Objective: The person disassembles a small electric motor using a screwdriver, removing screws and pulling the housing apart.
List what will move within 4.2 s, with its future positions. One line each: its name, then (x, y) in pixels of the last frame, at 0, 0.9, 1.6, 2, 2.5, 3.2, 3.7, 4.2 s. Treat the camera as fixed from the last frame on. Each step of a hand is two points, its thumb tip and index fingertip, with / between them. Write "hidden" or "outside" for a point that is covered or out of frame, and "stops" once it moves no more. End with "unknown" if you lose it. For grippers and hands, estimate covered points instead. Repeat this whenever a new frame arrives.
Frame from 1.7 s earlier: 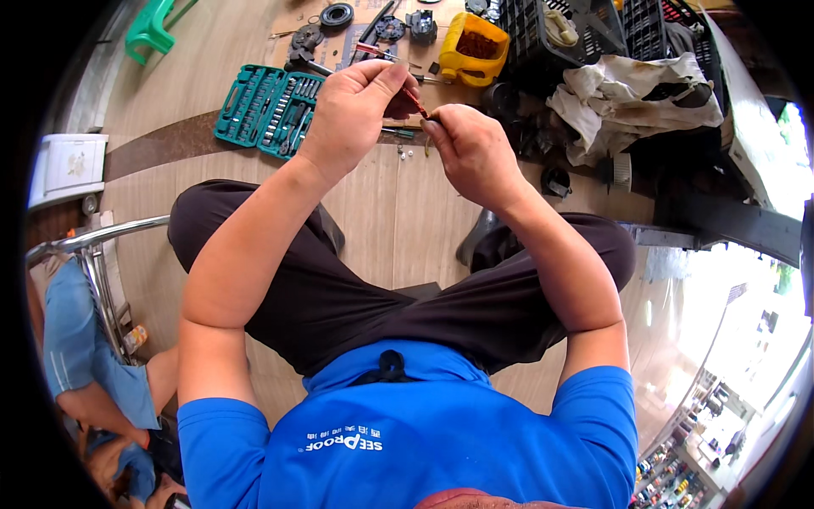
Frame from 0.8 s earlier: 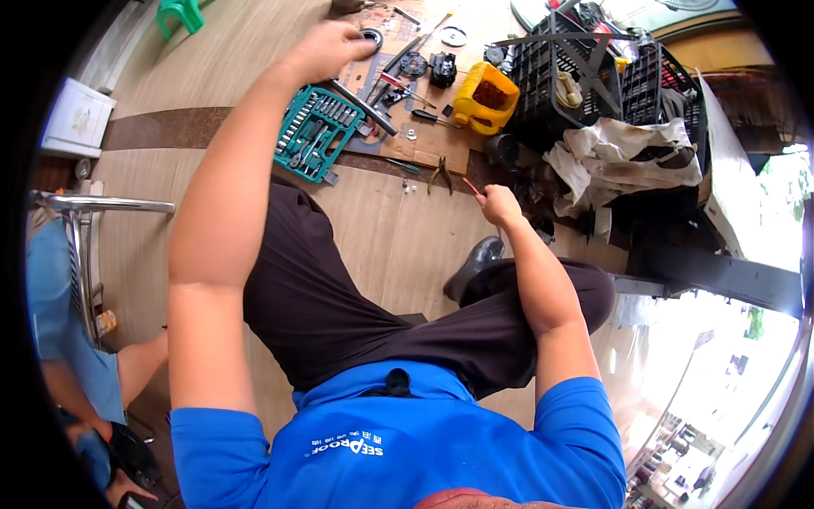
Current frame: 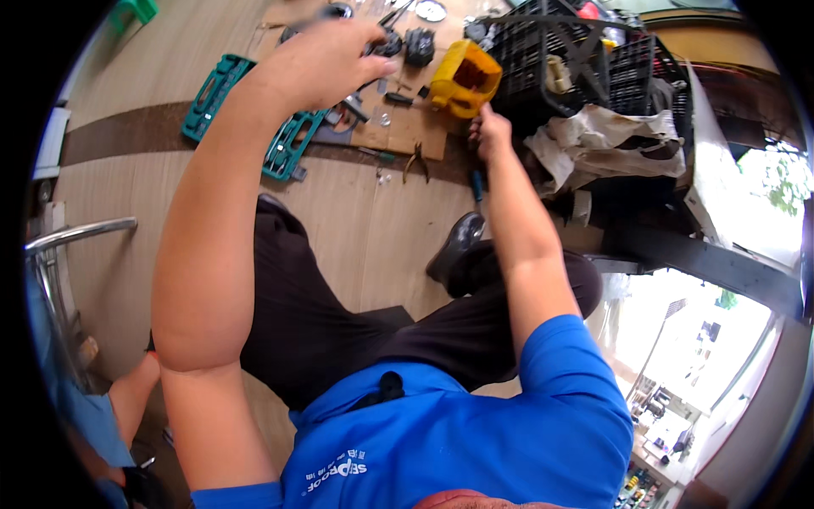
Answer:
bunch of small pale metal scraps: (383, 177) (383, 177) hidden hidden hidden (390, 187) (387, 177) (383, 116)
left hand: (385, 63)/(376, 37) (408, 100)/(383, 92) (399, 102)/(375, 97) (395, 110)/(392, 80) (386, 111)/(386, 81) (384, 108)/(385, 77) (367, 93)/(370, 62) (365, 91)/(356, 65)
right hand: (478, 104)/(473, 118) (390, 181)/(392, 178) (381, 176)/(383, 170) (381, 173)/(382, 167) (381, 173)/(382, 171) (393, 177)/(391, 178) (378, 178)/(381, 180) (389, 105)/(383, 105)

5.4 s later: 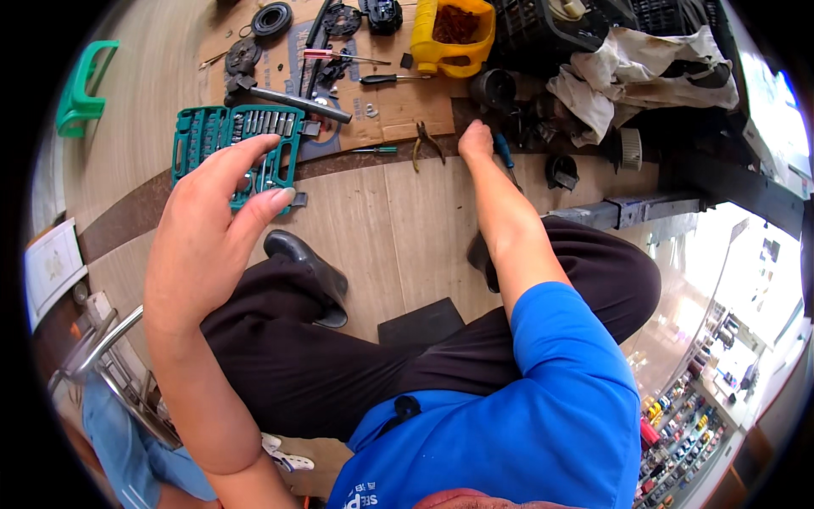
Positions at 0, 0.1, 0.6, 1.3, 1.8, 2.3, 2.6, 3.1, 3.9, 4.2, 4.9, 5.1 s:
dark round electric motor with wire connectors: (493, 89) (493, 89) (493, 89) (493, 89) (493, 89) (493, 89) (495, 87) (528, 104) (447, 391) (445, 360) (383, 308) (372, 318)
left hand: (280, 194)/(270, 145) (281, 195)/(270, 146) (275, 178)/(265, 135) (255, 152)/(249, 118) (270, 156)/(267, 116) (276, 199)/(270, 148) (276, 200)/(270, 151) (269, 194)/(262, 144) (396, 327)/(424, 271) (400, 328)/(420, 258) (336, 268)/(411, 253) (326, 280)/(401, 262)
right hand: (473, 129)/(473, 129) (472, 130)/(472, 129) (415, 107)/(414, 107) (410, 188)/(412, 186) (432, 174)/(434, 171) (503, 119)/(509, 110) (494, 111)/(508, 108) (499, 130)/(514, 129) (483, 318)/(475, 301) (466, 275)/(452, 259) (497, 163)/(509, 153) (490, 158)/(502, 155)

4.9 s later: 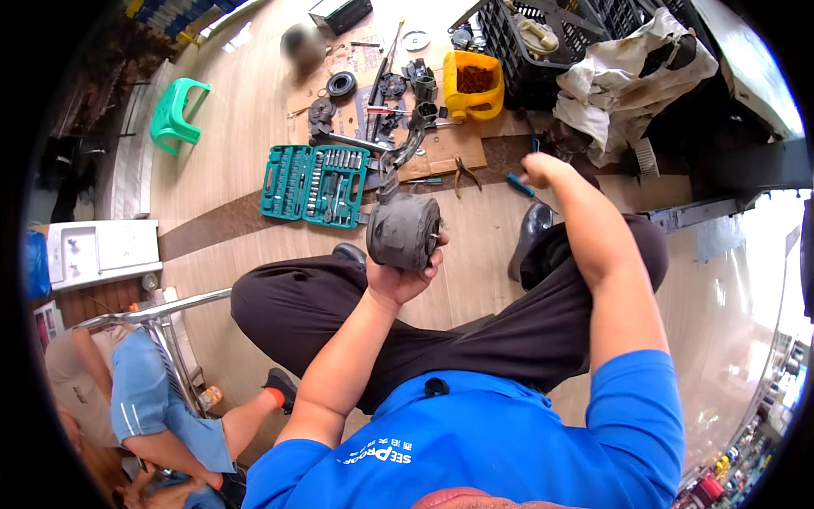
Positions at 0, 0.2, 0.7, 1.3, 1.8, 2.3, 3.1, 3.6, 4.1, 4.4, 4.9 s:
dark round electric motor with wire connectors: (403, 230) (394, 227) (414, 230) (387, 233) (365, 240) (381, 231) (392, 240) (391, 235) (371, 228) stops
blue-handled screwdriver: (527, 191) (527, 191) (506, 155) (454, 78) (460, 171) (467, 175) (487, 174) (484, 178) (456, 200) (443, 206) (446, 205)
left hand: (378, 220)/(432, 213) (370, 226)/(423, 215) (365, 231)/(407, 223) (350, 230)/(384, 200) (346, 221)/(372, 203) (356, 220)/(366, 200) (367, 225)/(378, 199) (384, 228)/(377, 199) (371, 223)/(358, 199) (366, 221)/(354, 200) (381, 218)/(359, 203)
right hand: (518, 180)/(529, 172) (521, 185)/(532, 182) (511, 185)/(510, 181) (480, 82)/(477, 79) (508, 167)/(488, 160) (517, 165)/(500, 155) (520, 176)/(513, 151) (520, 187)/(503, 162) (484, 219)/(466, 191) (464, 226)/(453, 201) (475, 223)/(456, 197)

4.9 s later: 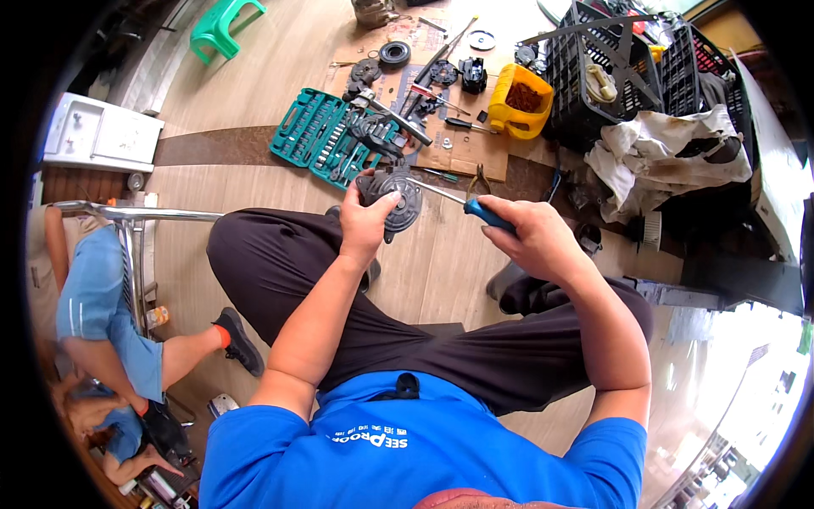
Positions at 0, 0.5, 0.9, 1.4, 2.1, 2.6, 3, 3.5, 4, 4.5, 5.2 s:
dark round electric motor with wire connectors: (390, 201) (388, 195) (390, 190) (391, 191) (379, 188) (374, 184) (375, 188) (382, 194) (390, 201) (391, 201) (408, 205)
blue-handled screwdriver: (471, 205) (468, 207) (478, 210) (476, 206) (442, 220) (437, 215) (439, 209) (455, 202) (453, 206) (453, 213) (488, 183)
left hand: (395, 194)/(378, 172) (401, 202)/(376, 170) (402, 204)/(381, 169) (402, 204)/(382, 170) (388, 200)/(369, 169) (387, 195)/(364, 164) (382, 190)/(356, 164) unknown
right hand: (491, 231)/(482, 201) (487, 233)/(477, 203) (503, 233)/(488, 203) (503, 232)/(488, 201) (451, 246)/(451, 218) (444, 239)/(445, 213) (444, 230)/(444, 209) (468, 228)/(466, 196) (469, 233)/(464, 202) (466, 237)/(461, 204) (474, 215)/(497, 203)

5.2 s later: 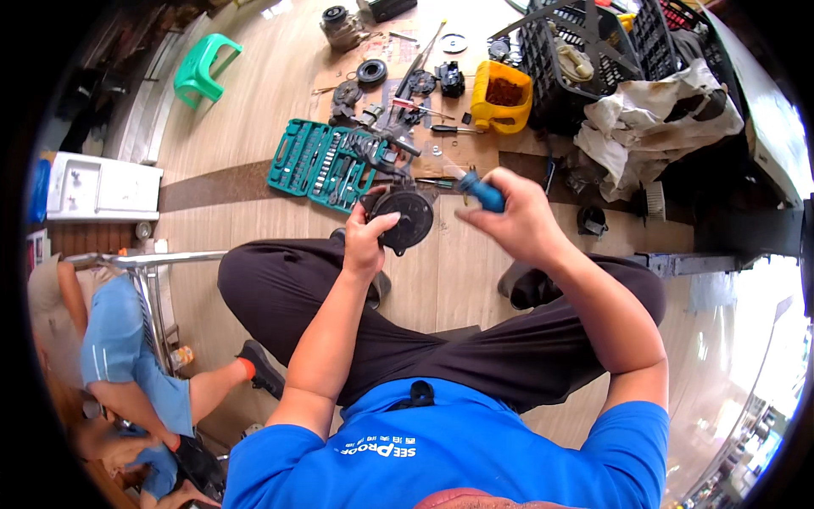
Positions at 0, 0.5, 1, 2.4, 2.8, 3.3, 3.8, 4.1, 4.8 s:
dark round electric motor with wire connectors: (402, 218) (427, 286) (438, 287) (454, 286) (442, 285) (422, 268) (428, 240) (430, 243) (418, 239)
blue-handled screwdriver: (471, 183) (490, 150) (494, 162) (492, 162) (495, 157) (464, 196) (472, 192) (467, 200) (470, 220)
left hand: (394, 217)/(388, 189) (390, 234)/(432, 244) (404, 240)/(441, 250) unknown
right hand: (461, 217)/(483, 201) (460, 189)/(448, 143) (455, 208)/(449, 159) (451, 205)/(448, 159) (455, 195)/(453, 152) (438, 206)/(434, 211) (450, 203)/(446, 210) (443, 211)/(443, 216) (438, 236)/(431, 221)

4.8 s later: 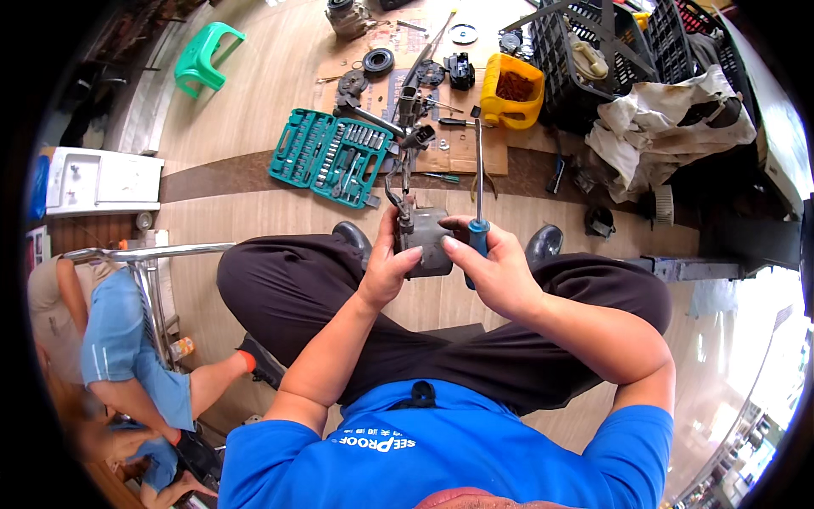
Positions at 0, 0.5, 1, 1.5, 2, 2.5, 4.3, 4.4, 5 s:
dark round electric motor with wire connectors: (425, 242) (400, 238) (399, 241) (411, 245) (409, 241) (404, 237) (376, 219) (376, 219) (396, 228)
blue-handled screwdriver: (480, 225) (471, 218) (489, 223) (486, 221) (479, 218) (479, 216) (476, 182) (477, 182) (471, 208)
left hand: (417, 252)/(409, 199) (350, 230)/(394, 189) (353, 224)/(397, 195) (381, 219)/(408, 206) (386, 220)/(401, 201) (382, 219)/(395, 196) (319, 207)/(378, 184) (316, 206)/(378, 183) (343, 212)/(389, 193)
right hand: (446, 241)/(439, 224) (467, 250)/(467, 208) (508, 249)/(507, 220) (507, 241)/(498, 209) (498, 235)/(494, 207) (500, 234)/(486, 200) (487, 210)/(493, 186) (489, 212)/(496, 189) (490, 231)/(485, 203)

